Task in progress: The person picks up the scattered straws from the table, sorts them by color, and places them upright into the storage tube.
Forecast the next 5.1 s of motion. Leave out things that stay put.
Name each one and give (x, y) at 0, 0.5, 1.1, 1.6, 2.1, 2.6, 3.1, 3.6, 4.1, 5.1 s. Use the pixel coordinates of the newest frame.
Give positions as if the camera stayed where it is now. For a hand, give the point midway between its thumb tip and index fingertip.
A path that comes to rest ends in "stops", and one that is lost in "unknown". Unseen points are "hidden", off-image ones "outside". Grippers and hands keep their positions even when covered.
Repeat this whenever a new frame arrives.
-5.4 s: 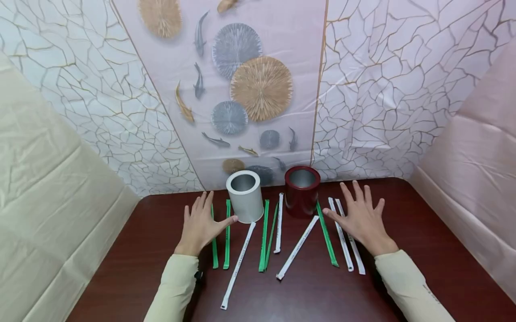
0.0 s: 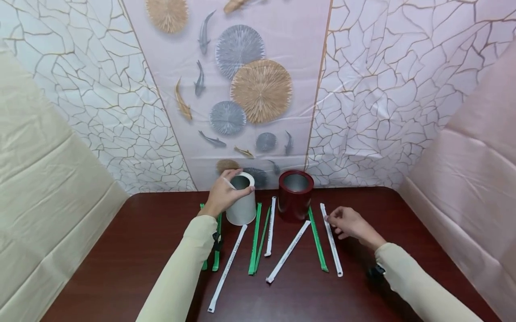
white paper-wrapped straw: (331, 239) (331, 239) (335, 222) (307, 160) (250, 130) (239, 170) stops
right hand: (332, 219) (334, 233) (336, 214) (308, 158) (255, 136) (242, 165) (254, 166) (293, 155) (316, 185) (302, 239)

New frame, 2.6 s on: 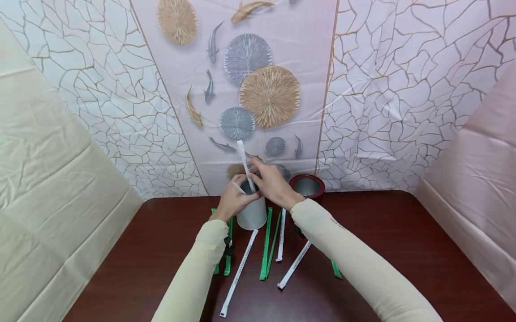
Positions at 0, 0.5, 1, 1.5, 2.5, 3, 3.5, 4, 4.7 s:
white paper-wrapped straw: (299, 258) (299, 258) (299, 258) (299, 258) (301, 258) (304, 254) (305, 190) (259, 152) (259, 183)
right hand: (251, 170) (264, 170) (303, 159) (327, 189) (314, 244) (312, 242) (313, 178) (263, 146) (257, 179)

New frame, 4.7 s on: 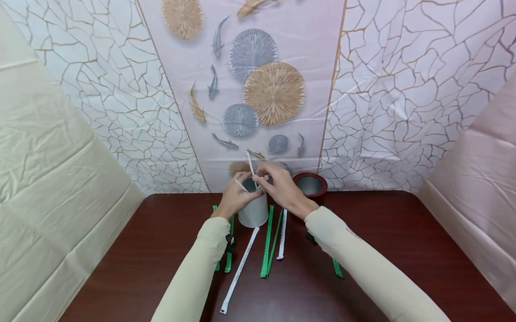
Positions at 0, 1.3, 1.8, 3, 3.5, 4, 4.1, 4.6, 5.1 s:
white paper-wrapped straw: (283, 230) (285, 229) (286, 229) (264, 153) (262, 181) (264, 178) stops
right hand: (259, 176) (288, 231) (289, 231) (265, 157) (265, 166) (281, 150) (284, 154) (284, 192) (259, 241)

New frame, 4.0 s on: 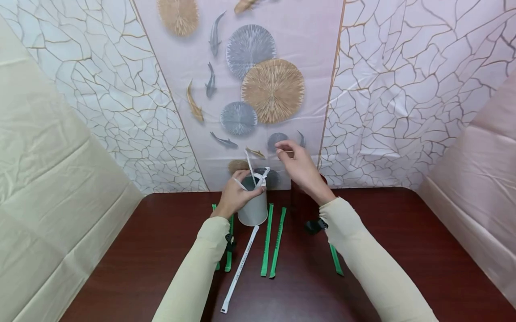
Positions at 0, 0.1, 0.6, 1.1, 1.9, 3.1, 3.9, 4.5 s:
white paper-wrapped straw: (240, 267) (240, 267) (240, 267) (240, 268) (246, 267) (252, 159) (245, 177) (245, 177)
right hand: (280, 149) (284, 152) (284, 190) (259, 239) (262, 234) (257, 141) (256, 155) (315, 157)

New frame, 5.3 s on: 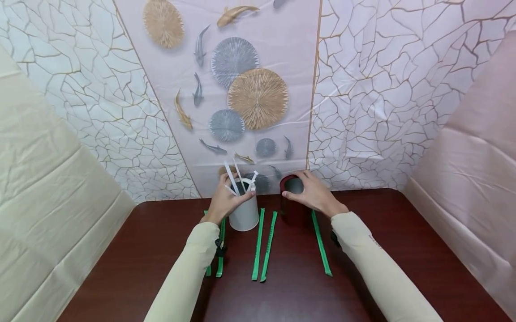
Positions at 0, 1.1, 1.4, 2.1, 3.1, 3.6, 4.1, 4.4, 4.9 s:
green paper-wrapped straw: (209, 271) (208, 243) (207, 244) (194, 206) (281, 161) (284, 180) (292, 176) stops
left hand: (254, 184) (212, 231) (212, 236) (202, 194) (286, 158) (289, 182) (261, 191) (214, 197) (229, 231)

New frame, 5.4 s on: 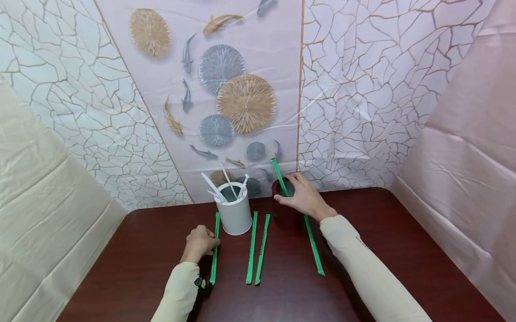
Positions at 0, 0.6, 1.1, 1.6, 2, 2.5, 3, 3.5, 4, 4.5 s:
green paper-wrapped straw: (215, 248) (193, 195) (230, 143) (274, 175) (276, 188) stops
green paper-wrapped straw: (252, 247) (252, 247) (252, 247) (252, 247) (252, 247) (252, 247) (251, 243) (253, 244) (257, 214) (270, 149)
left hand: (222, 239) (199, 190) (240, 147) (280, 175) (275, 189) (256, 210) (258, 239) (257, 239) (261, 211) (284, 162)

